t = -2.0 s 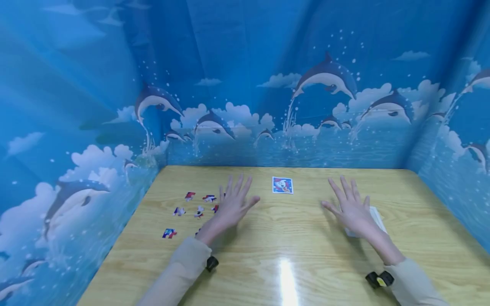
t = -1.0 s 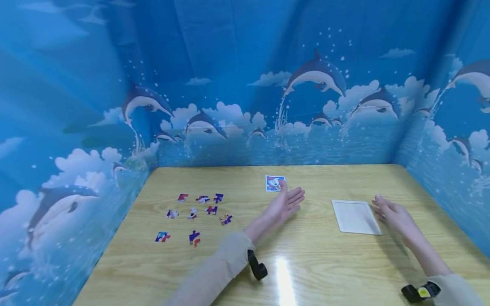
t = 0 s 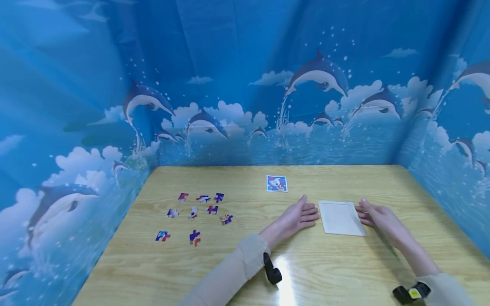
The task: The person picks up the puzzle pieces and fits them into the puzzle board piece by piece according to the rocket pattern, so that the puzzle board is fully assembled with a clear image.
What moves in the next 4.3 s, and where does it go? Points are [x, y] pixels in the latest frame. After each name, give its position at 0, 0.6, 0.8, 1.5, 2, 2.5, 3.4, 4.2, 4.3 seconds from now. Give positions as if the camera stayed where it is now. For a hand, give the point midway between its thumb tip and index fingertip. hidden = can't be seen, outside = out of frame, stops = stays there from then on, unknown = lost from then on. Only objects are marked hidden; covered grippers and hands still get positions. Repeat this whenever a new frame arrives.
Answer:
white square puzzle board: [341, 218] [331, 219] [328, 219] [311, 217] [297, 216] [286, 215] [280, 216] stops
left hand: [310, 201] [302, 202] [300, 202] [282, 200] [270, 199] [259, 199] [247, 192] [195, 178] [190, 183]
right hand: [361, 204] [349, 205] [346, 205] [328, 204] [315, 204] [303, 204] [301, 198] [295, 215] [294, 215]

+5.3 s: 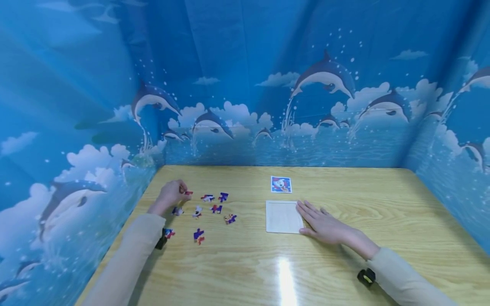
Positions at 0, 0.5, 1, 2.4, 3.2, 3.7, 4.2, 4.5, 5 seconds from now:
red corner puzzle piece: [188, 195] [189, 196] [188, 195] [256, 193] [274, 207] stops
left hand: [188, 195] [186, 194] [184, 193] [253, 190] [270, 202] [275, 209] [273, 209] [273, 209] [265, 190]

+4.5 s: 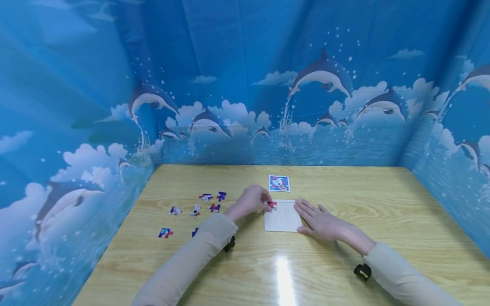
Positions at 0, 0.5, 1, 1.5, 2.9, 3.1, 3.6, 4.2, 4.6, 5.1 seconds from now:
white and dark blue puzzle piece: [206, 196] [206, 196] [206, 196] [206, 196] [213, 190] [221, 185] [246, 181] [276, 193] [281, 204] [281, 206]
left hand: [271, 208] [263, 189] [229, 170] [204, 182] [208, 186] [217, 183] [242, 179] [272, 191] [278, 200] [279, 203]

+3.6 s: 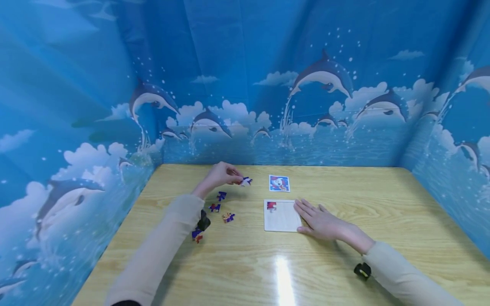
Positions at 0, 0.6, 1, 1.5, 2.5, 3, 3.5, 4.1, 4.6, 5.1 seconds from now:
white and dark blue puzzle piece: [246, 181] [277, 193] [281, 204] stops
purple corner puzzle piece: [221, 196] [221, 196] [221, 196] [221, 196] [221, 196] [221, 196] [221, 196] [222, 196] [221, 196] [229, 189]
left hand: [242, 179] [272, 191] [278, 200] [279, 203] [278, 202] [267, 179] [237, 173] [221, 194] [220, 194] [227, 185]

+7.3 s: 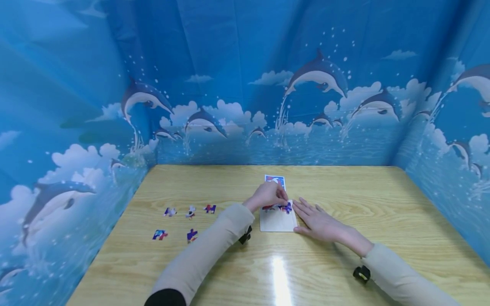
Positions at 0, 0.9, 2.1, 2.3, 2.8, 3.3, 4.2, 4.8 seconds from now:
white and purple edge puzzle piece: [170, 212] [170, 212] [170, 212] [170, 212] [170, 212] [170, 212] [174, 209] [208, 202]
left hand: [287, 203] [285, 206] [250, 177] [232, 176] [194, 186] [170, 206] [170, 205] [202, 197]

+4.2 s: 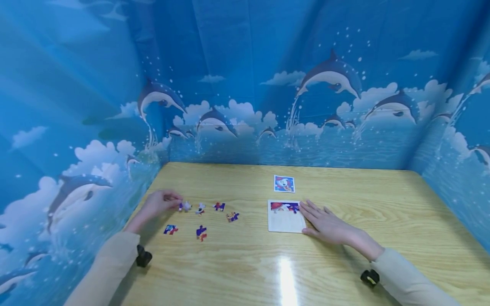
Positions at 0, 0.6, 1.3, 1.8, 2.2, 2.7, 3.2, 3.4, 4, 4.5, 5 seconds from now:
white and purple edge puzzle piece: [185, 206] [218, 200] [259, 205] [277, 212] stops
left hand: [181, 202] [212, 195] [254, 200] [272, 208] [273, 212] [275, 215] [275, 213] [272, 203] [240, 178] [207, 188] [200, 207]

